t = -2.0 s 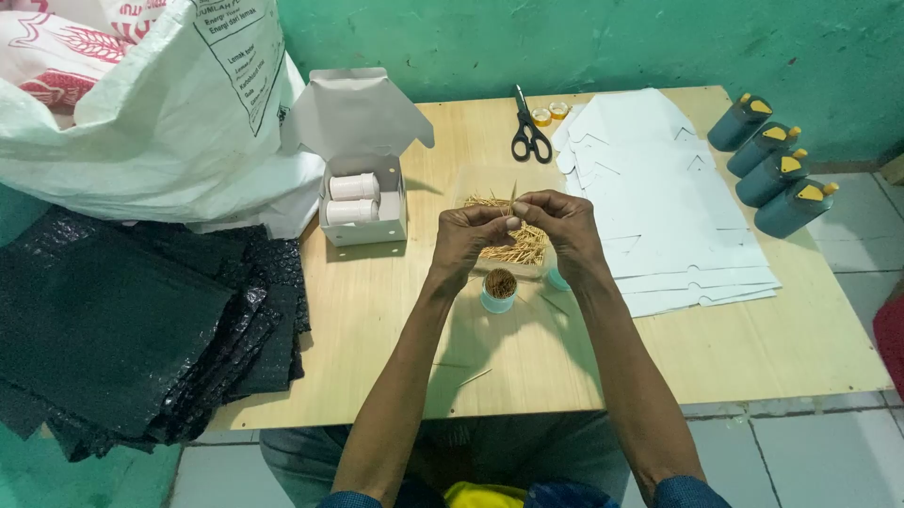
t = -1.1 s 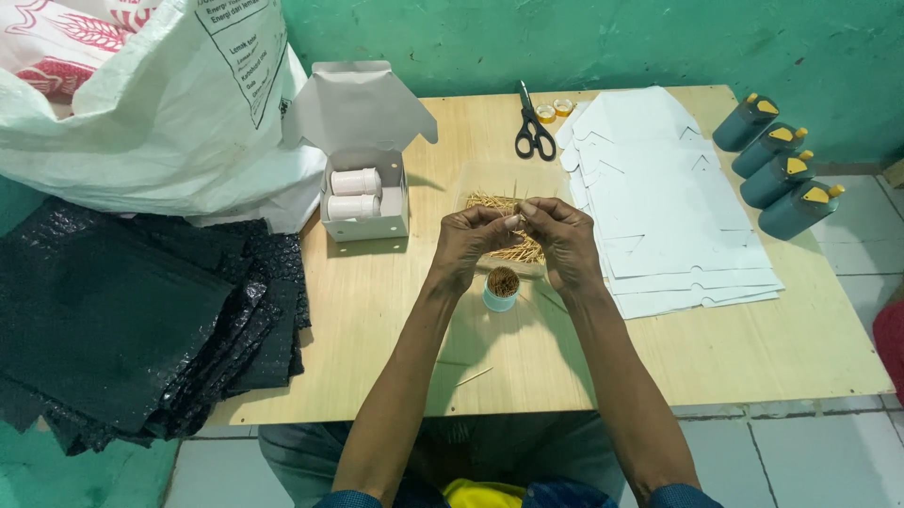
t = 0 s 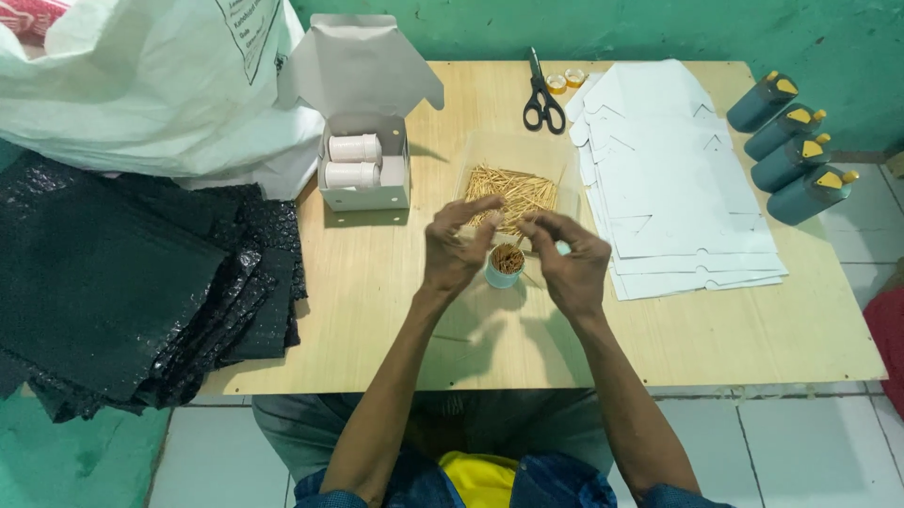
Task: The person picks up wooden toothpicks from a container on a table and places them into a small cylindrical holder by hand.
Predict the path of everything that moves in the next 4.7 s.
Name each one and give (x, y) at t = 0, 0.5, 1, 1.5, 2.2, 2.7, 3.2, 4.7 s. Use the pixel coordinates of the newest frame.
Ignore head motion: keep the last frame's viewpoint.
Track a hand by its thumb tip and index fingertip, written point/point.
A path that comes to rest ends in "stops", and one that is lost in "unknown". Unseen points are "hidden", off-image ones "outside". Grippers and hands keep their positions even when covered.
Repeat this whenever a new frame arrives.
small bunch of wooden toothpicks: (523, 233) (501, 254) hidden hidden hidden hidden hidden hidden
small bunch of wooden toothpicks: hidden hidden hidden hidden (539, 178) (530, 177) (522, 175) (479, 166)
left hand: (498, 214)/(502, 195) (484, 223)/(487, 214) (484, 222)/(488, 214) (486, 226)/(488, 221) (488, 228)/(490, 221) (498, 206)/(497, 195) (528, 162)/(526, 159) (481, 165)/(484, 159)
right hand: (515, 225)/(520, 215) (506, 257)/(504, 249) (501, 282)/(494, 258) (531, 194)/(526, 201) (542, 176)/(536, 171) (529, 180)/(529, 173) (526, 187)/(524, 168) (498, 182)/(489, 181)

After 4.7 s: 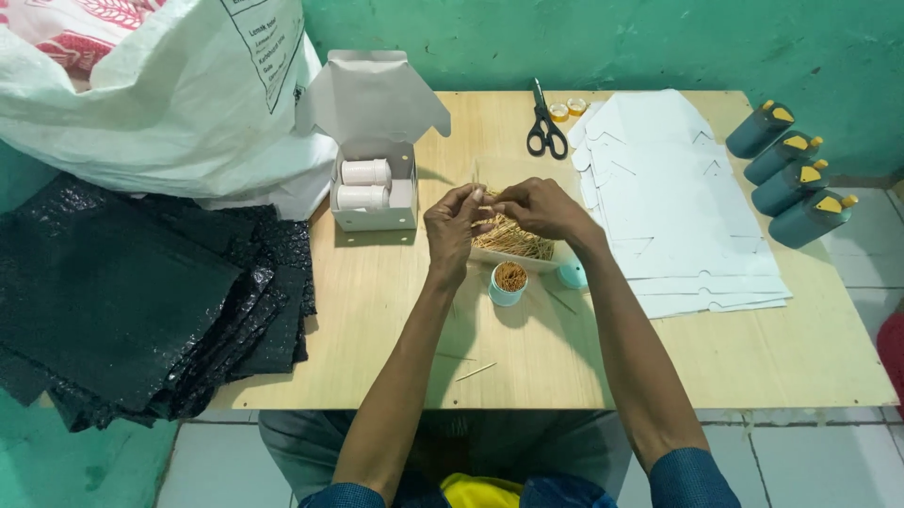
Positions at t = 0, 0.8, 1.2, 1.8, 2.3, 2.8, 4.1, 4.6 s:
small bunch of wooden toothpicks: (479, 190) (486, 200) (514, 195) (520, 211) (521, 212) (522, 210) (527, 218) (531, 225)
left hand: (481, 190)/(483, 184) (497, 195)/(493, 196) (520, 199)/(521, 197) (530, 212)/(527, 205) (527, 212)/(522, 204) (522, 210)/(519, 207) (537, 222)/(528, 211) (535, 227)/(530, 218)
right hand: (497, 205)/(489, 205) (534, 214)/(521, 212) (525, 196)/(528, 172) (524, 203)/(529, 191) (519, 204)/(537, 173) (524, 199)/(543, 172) (530, 207)/(543, 179) (537, 212)/(546, 185)

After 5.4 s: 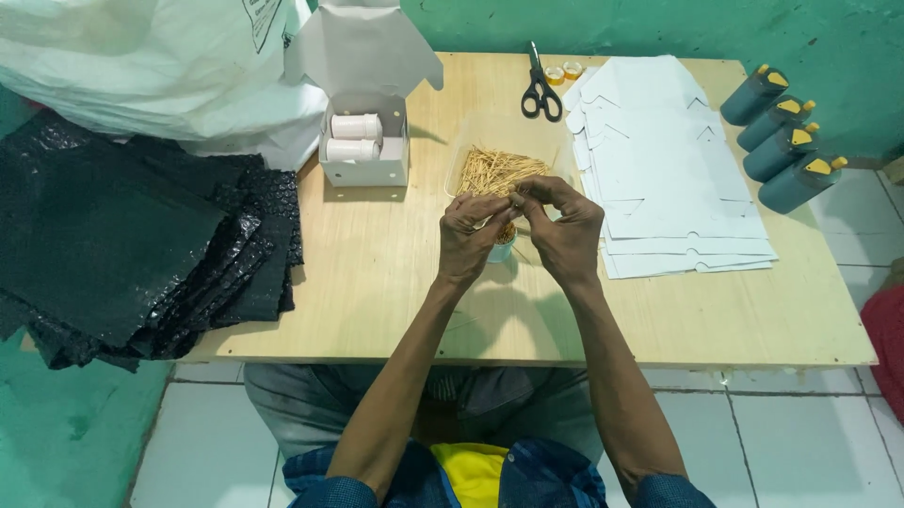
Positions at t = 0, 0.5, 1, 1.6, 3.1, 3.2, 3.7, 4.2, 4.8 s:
small bunch of wooden toothpicks: (511, 205) (513, 217) (497, 228) hidden hidden hidden hidden hidden hidden
left hand: (517, 212)/(514, 199) (517, 225)/(509, 207) (491, 243)/(499, 221) (479, 245)/(495, 220) (488, 174)/(497, 162) (493, 174)/(496, 158) (513, 181)/(521, 176) (523, 162)/(523, 157) (524, 159)/(523, 154)
right hand: (513, 195)/(516, 185) (516, 207)/(515, 197) (505, 222)/(499, 219) (496, 245)/(495, 222) (535, 167)/(528, 164) (541, 166)/(535, 162) (539, 164)/(535, 157) (531, 153)/(536, 149) (537, 142)/(538, 140)

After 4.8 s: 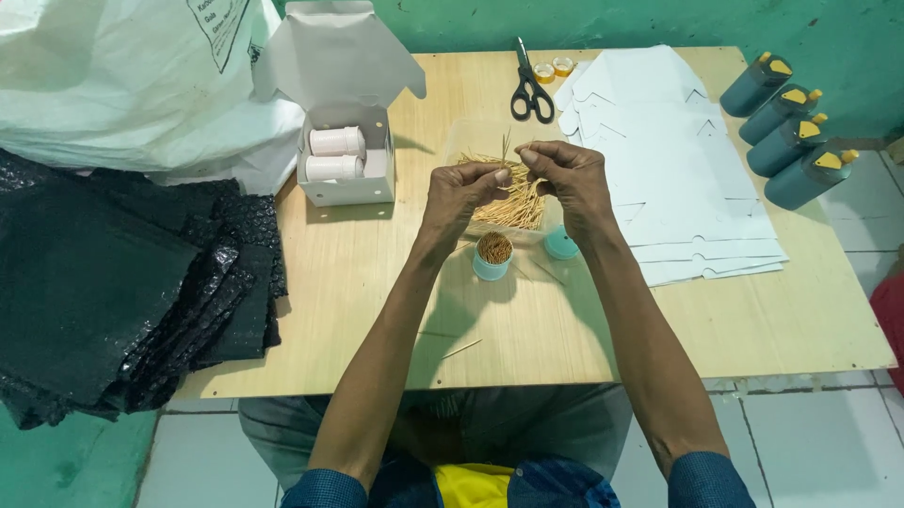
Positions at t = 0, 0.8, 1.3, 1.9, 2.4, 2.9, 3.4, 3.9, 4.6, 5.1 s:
small bunch of wooden toothpicks: (506, 162) (511, 161) (513, 162) (517, 168) (508, 161) (518, 165) (509, 191) (486, 245) hidden hidden
left hand: (509, 172)/(509, 165) (513, 171)/(517, 163) (510, 172)/(511, 165) (515, 177)/(517, 169) (508, 173)/(513, 166) (514, 179)/(519, 171) (507, 203)/(514, 191) (474, 244)/(482, 225) (472, 253)/(483, 229) (465, 247)/(483, 224)
right hand: (522, 152)/(524, 150) (516, 155)/(520, 149) (517, 157)/(529, 125) (513, 162)/(558, 90) (516, 160)/(517, 152) (523, 151)/(520, 149) (510, 183)/(517, 169) (490, 239)/(489, 242) (485, 273)/(478, 238) (528, 212)/(521, 208)

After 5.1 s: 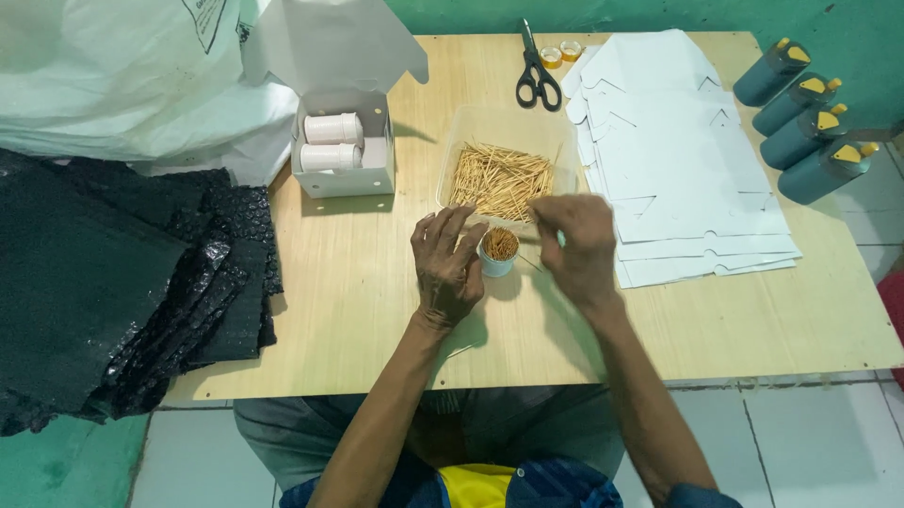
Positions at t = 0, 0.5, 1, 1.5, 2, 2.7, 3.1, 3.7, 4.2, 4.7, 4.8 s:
small bunch of wooden toothpicks: hidden hidden (511, 165) (517, 155) (518, 150) (504, 143) (504, 141) (535, 152) stops
left hand: (469, 247)/(488, 225) (470, 247)/(487, 228) (459, 174)/(473, 151) (524, 160)/(521, 148) (525, 138)/(521, 131) (510, 134)/(507, 123) (517, 141)/(511, 127) (541, 165)/(537, 147) (544, 178)/(537, 162) (534, 167)/(531, 161) (535, 165)/(531, 159)
right hand: (536, 212)/(529, 208) (518, 187)/(518, 195) (518, 168)/(508, 162) (518, 167)/(524, 155) (522, 165)/(517, 160) (509, 169)/(506, 166) (508, 171)/(504, 160) (545, 147)/(546, 133) (538, 164)/(540, 154) stops

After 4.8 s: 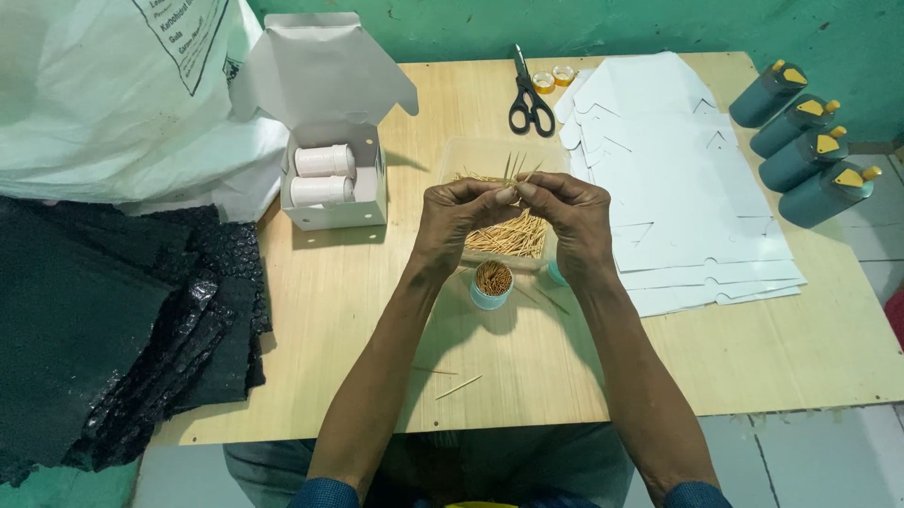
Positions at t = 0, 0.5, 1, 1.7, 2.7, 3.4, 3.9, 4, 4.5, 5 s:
small bunch of wooden toothpicks: (517, 179) (517, 183) (523, 191) (489, 266) hidden hidden hidden hidden hidden hidden
small bunch of wooden toothpicks: hidden hidden hidden hidden hidden (512, 188) (513, 173) (512, 173) (507, 175) (519, 164)
left hand: (513, 191)/(509, 184) (513, 195)/(512, 184) (528, 203)/(529, 189) (511, 291)/(491, 248) (484, 236)/(489, 219) (457, 167)/(463, 149) (498, 191)/(494, 170) (506, 200)/(497, 176) (507, 195)/(508, 188) (507, 196)/(506, 184)
right hand: (519, 184)/(521, 178) (522, 186)/(521, 175) (523, 187)/(528, 172) (497, 258)/(491, 254) (520, 212)/(507, 208) (511, 190)/(507, 180) (516, 177)/(514, 173) (512, 178)/(513, 174) (513, 168)/(511, 167) (518, 161)/(520, 166)

